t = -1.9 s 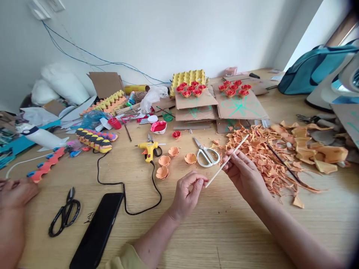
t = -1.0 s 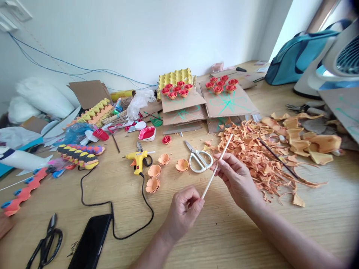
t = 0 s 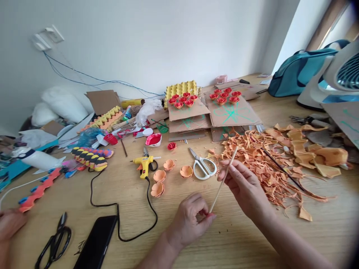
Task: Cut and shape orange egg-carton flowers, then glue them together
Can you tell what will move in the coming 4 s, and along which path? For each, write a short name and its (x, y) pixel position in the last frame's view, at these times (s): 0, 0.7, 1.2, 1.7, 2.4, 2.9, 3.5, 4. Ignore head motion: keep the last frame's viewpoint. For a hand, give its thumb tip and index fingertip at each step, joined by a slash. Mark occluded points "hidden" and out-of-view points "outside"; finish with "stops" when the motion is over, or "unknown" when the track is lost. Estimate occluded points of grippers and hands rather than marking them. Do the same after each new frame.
thin pale wooden stick: (223, 180) (235, 185) (236, 185) (241, 181) (230, 168) (249, 166) (241, 178) (238, 185)
white-handled scissors: (201, 165) (201, 165) (201, 165) (201, 165) (203, 159) (226, 156) (236, 161) (236, 161)
orange egg-carton flower cup: (186, 171) (186, 171) (188, 173) (188, 172) (189, 175) (188, 175) (190, 173) (198, 181)
left hand: (212, 214)/(205, 219) (166, 180)/(168, 177) (187, 180)/(187, 172) (187, 177)/(190, 178) (187, 180)/(191, 182) (187, 180)/(190, 182) (189, 180)/(193, 181) (198, 188)/(202, 190)
right hand: (232, 167)/(224, 164) (218, 185)/(216, 185) (216, 183)/(216, 184) (216, 177)/(217, 179) (209, 166)/(214, 164) (225, 164)/(231, 164) (220, 175)/(216, 178) (219, 180)/(215, 183)

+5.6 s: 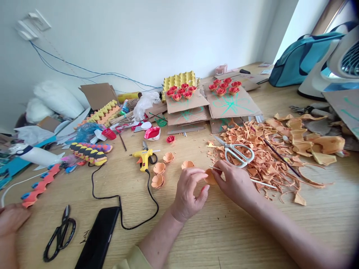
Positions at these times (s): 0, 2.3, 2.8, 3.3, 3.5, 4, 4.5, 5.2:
thin pale wooden stick: (242, 177) (251, 175) (246, 177) (251, 177) (244, 176) (244, 175) (243, 179) (239, 181)
orange egg-carton flower cup: (211, 177) (215, 173) (211, 177) (215, 173) (213, 176) (205, 176) (207, 178) (204, 184)
right hand: (214, 170)/(217, 174) (220, 166)/(220, 169) (215, 169)/(216, 172) (219, 169)/(219, 173) (215, 170)/(215, 172) (217, 172)/(215, 173) (214, 177)/(210, 174) (211, 180)/(205, 179)

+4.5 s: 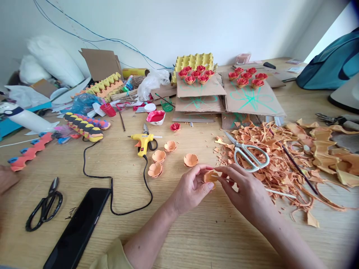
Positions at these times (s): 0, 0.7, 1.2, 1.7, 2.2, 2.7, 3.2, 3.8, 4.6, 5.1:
thin pale wooden stick: (255, 186) (249, 187) (251, 187) (254, 185) (255, 184) (255, 184) (250, 184) (250, 182) stops
orange egg-carton flower cup: (211, 176) (206, 182) stops
left hand: (217, 185)/(215, 172) (206, 177)/(211, 174) (208, 179)/(210, 178) (209, 178)/(210, 180) stops
right hand: (219, 177)/(215, 172) (216, 180)/(209, 177) (216, 180)/(211, 180) (217, 180)/(213, 182) (217, 179)/(213, 182) (217, 180)/(214, 184) (217, 179)/(212, 178) (218, 179)/(212, 178) (219, 179)/(213, 180) (218, 179)/(211, 178)

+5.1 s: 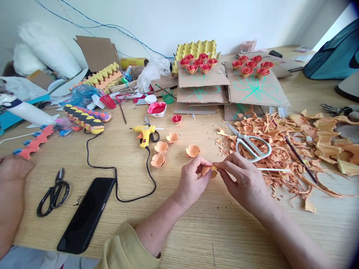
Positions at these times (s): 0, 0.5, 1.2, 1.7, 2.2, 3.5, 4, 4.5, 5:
thin pale wooden stick: (251, 169) (252, 168) (248, 175) (253, 174) (257, 173) (259, 170) (263, 169) (261, 170) (259, 169)
orange egg-carton flower cup: (209, 171) (208, 170) (205, 164) (208, 165) (209, 166) (210, 168) stops
left hand: (213, 169)/(211, 169) (215, 168)/(211, 167) (206, 164)/(210, 158) (209, 167)/(212, 159) (209, 167)/(212, 163) (211, 166)/(212, 163) (212, 167)/(213, 169) (214, 167)/(215, 167) (216, 166)/(216, 167)

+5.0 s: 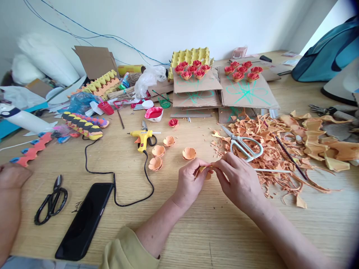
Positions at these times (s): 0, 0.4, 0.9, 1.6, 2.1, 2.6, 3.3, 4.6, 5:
thin pale wooden stick: (250, 169) (246, 169) (244, 170) (246, 168) (243, 169) (245, 168) (246, 168) (244, 174) (245, 175)
left hand: (211, 167)/(211, 168) (209, 167)/(210, 167) (209, 167)/(208, 167) (210, 167)/(208, 168) (211, 166)/(207, 166) (209, 167)/(207, 166) (212, 167)/(207, 167) (204, 163)/(208, 159) (207, 168)/(209, 159)
right hand: (215, 167)/(212, 170) (213, 167)/(211, 169) (213, 167)/(209, 167) (214, 167)/(209, 167) (215, 167)/(207, 164) (216, 167)/(209, 166) (215, 168)/(209, 168) (216, 166)/(213, 169) (216, 167)/(210, 164)

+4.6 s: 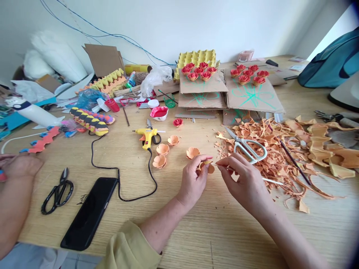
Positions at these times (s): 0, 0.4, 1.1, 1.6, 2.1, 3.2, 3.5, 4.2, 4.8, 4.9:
left hand: (208, 163)/(212, 159) (211, 168)/(213, 159) (210, 169)/(213, 166) (211, 168)/(212, 169) (212, 167)/(210, 169) (213, 166)/(212, 168) stops

